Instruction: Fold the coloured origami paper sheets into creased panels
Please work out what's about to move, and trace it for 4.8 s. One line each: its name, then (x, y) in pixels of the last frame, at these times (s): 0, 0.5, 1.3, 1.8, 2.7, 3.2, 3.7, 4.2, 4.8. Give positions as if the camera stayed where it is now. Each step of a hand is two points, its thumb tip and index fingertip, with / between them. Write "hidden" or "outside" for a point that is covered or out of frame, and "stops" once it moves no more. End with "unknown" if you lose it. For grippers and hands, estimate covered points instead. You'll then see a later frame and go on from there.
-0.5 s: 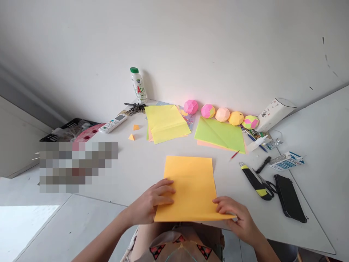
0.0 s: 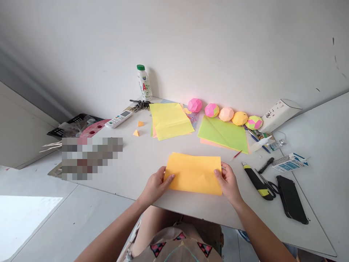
orange origami paper sheet: (194, 174) (193, 175) (201, 174) (199, 173) stops
left hand: (173, 174)/(170, 174) (192, 208)/(195, 188) (196, 193)/(202, 180) (195, 192)/(200, 178) (200, 202)/(199, 178) (202, 211)/(198, 182) (204, 221)/(199, 186) stops
right hand: (215, 170)/(216, 165) (213, 180)/(216, 170) (192, 160)/(195, 157) (191, 158)/(195, 161) (191, 156)/(195, 159) (191, 156)/(195, 159) (191, 157)/(195, 159) (190, 155)/(195, 159) (189, 154)/(195, 158)

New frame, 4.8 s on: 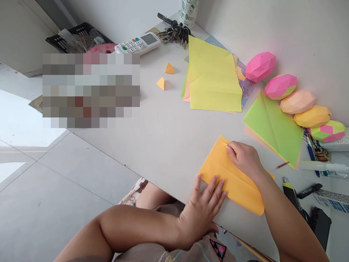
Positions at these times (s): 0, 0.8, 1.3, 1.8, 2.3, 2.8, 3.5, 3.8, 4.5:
left hand: (219, 228)/(227, 192) (218, 228)/(227, 193) (218, 228)/(227, 193) (218, 228)/(227, 192) (220, 227)/(227, 191) (221, 229)/(227, 192) (220, 230)/(227, 191) (219, 231)/(227, 192) (214, 185)/(216, 174)

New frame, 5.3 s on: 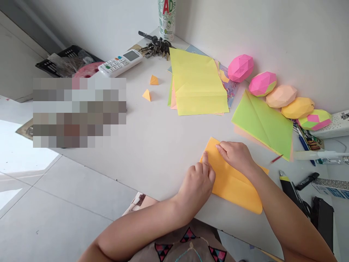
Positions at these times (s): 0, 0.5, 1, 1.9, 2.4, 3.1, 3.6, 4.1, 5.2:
orange origami paper sheet: (230, 176) (230, 177) (229, 177) (227, 177) (229, 177) (234, 177) (234, 178) (236, 177) (223, 183)
left hand: (203, 176)/(206, 167) (204, 175)/(205, 168) (211, 184)/(211, 173) (201, 177)/(208, 161) (198, 181)/(204, 160) (199, 184)/(205, 159) unknown
right hand: (219, 146)/(227, 155) (222, 146)/(215, 142) (225, 148)/(211, 142) (223, 149)/(210, 142) (222, 149)/(210, 143) (212, 179)/(213, 165) (201, 180)/(207, 163) (218, 194)/(221, 178) (252, 200)/(247, 190)

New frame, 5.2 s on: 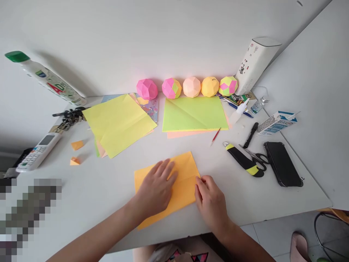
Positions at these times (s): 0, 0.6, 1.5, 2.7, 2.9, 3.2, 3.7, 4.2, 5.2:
left hand: (169, 185)/(173, 177) (187, 176)/(194, 165) (187, 176)/(194, 169) (198, 199)/(199, 170) stops
right hand: (200, 185)/(195, 179) (200, 185)/(196, 178) (203, 189)/(199, 179) (209, 192)/(209, 200) (212, 196)/(209, 198) (213, 197)/(208, 198) (205, 193)/(207, 195) (205, 189)/(208, 198) (205, 190)/(208, 199)

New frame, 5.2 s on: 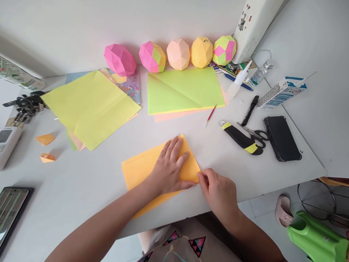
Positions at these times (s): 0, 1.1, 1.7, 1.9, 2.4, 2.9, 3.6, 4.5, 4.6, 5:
left hand: (197, 184)/(192, 153) (196, 184)/(191, 154) (196, 185)/(188, 153) (184, 190)/(178, 156) (124, 211)/(118, 189) (150, 219)/(149, 206) (137, 223)/(144, 216) (138, 223)/(145, 215) (138, 224)/(145, 215) (141, 222)/(145, 213)
right hand: (201, 173)/(206, 181) (207, 175)/(211, 163) (199, 176)/(186, 167) (200, 175)/(184, 167) (196, 175)/(182, 170) (189, 180)/(174, 176) (172, 194)/(161, 201) (215, 181)/(204, 183) (196, 194)/(184, 196) (159, 204)/(149, 206)

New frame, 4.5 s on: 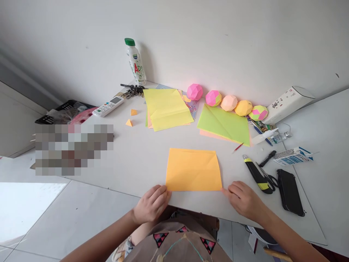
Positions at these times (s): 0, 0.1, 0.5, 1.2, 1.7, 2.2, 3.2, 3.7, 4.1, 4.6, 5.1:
orange origami paper sheet: (194, 170) (193, 170) (193, 170) (192, 169) (193, 170) (192, 168) (192, 178) (194, 168) (195, 168) (194, 168) (192, 180)
left hand: (165, 198)/(171, 194) (165, 198)/(171, 194) (164, 200)/(170, 194) (165, 201)/(169, 193) (164, 199)/(169, 194) (159, 200)/(169, 193) (157, 196)/(163, 196) (165, 179)/(164, 163) (173, 185)/(177, 181) (172, 185)/(177, 178) (172, 213)/(179, 194)
right hand: (231, 194)/(222, 192) (217, 196)/(206, 193) (182, 192)/(174, 191) (213, 191)/(200, 191) (232, 196)/(222, 194) (213, 160)/(213, 154) (215, 211)/(213, 211) (213, 187)/(215, 174) (207, 190)/(199, 179) (206, 190)/(199, 176) (223, 187)/(219, 175)

